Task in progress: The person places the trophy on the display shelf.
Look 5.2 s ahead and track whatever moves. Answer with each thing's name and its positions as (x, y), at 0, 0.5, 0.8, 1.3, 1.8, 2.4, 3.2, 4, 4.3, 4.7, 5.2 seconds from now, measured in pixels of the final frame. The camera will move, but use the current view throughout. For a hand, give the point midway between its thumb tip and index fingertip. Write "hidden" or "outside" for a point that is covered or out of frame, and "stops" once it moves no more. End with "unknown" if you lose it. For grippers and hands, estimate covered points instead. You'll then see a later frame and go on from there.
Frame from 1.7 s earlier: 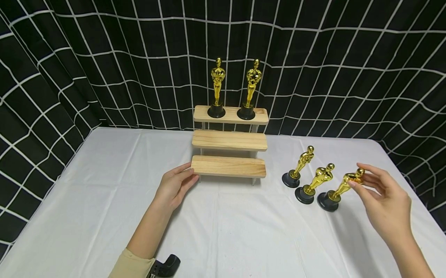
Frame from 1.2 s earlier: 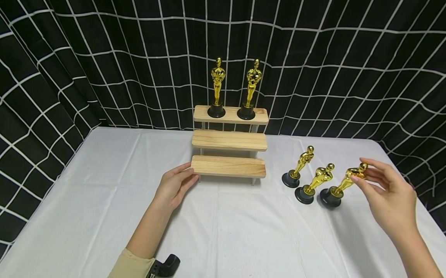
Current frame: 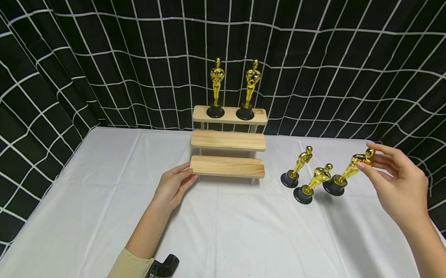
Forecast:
gold trophy statuette with black base: (348, 173) (352, 162) (353, 157) (351, 148) (352, 141) (350, 131) (336, 122) (309, 116) (298, 114) (281, 112) (262, 110)
right hand: (360, 154) (362, 144) (364, 140) (364, 130) (366, 121) (365, 112) (349, 103) (319, 97) (308, 95) (290, 92) (271, 92)

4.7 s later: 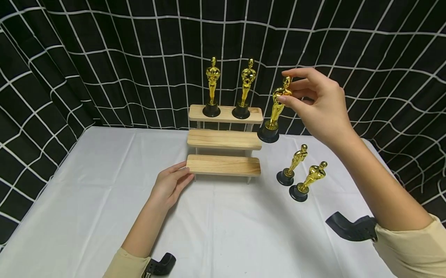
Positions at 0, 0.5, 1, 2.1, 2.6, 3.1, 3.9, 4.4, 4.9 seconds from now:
gold trophy statuette with black base: (276, 110) (258, 109) (246, 109) (226, 111) (217, 113) (211, 115) stops
right hand: (285, 91) (266, 91) (256, 91) (235, 93) (225, 96) (219, 99) (217, 102) (222, 101) (234, 102)

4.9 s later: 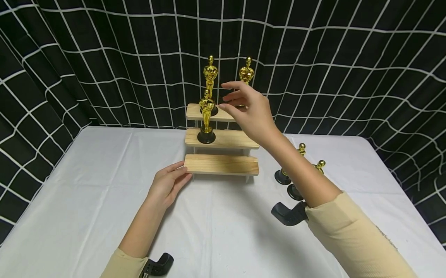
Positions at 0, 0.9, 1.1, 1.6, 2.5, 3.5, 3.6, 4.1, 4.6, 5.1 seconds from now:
right hand: (231, 101) (258, 112) (266, 113) (281, 124) (302, 139) (314, 153) (314, 155) (315, 161) stops

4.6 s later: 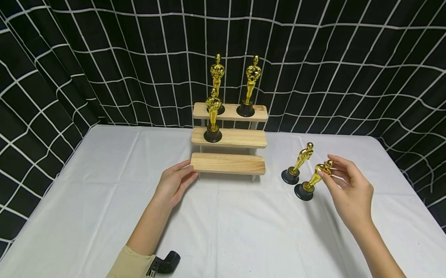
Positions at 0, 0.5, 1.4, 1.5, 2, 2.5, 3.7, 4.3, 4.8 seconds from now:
gold trophy statuette with black base: (314, 179) (314, 180) (316, 175) (316, 174) (312, 172) (304, 167) (289, 141) (280, 131) (272, 123)
right hand: (325, 163) (325, 162) (326, 156) (326, 156) (322, 154) (315, 147) (297, 125) (289, 114) (282, 106)

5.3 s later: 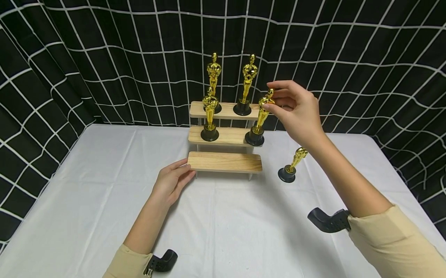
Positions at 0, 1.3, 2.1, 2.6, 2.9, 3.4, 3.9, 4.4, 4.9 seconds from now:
gold trophy statuette with black base: (262, 117) (247, 115) stops
right hand: (271, 100) (256, 99) (264, 101) (277, 108) (284, 114) (293, 122) (301, 130) (303, 139) (302, 146)

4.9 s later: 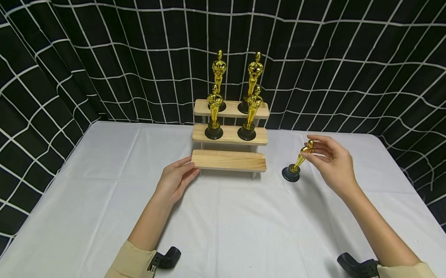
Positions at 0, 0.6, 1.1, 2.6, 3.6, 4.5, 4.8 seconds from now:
gold trophy statuette with black base: (300, 161) (299, 161) (300, 158) (294, 152) (277, 147) (249, 143) (241, 141)
right hand: (307, 145) (307, 145) (308, 143) (302, 135) (286, 131) (260, 126) (252, 125)

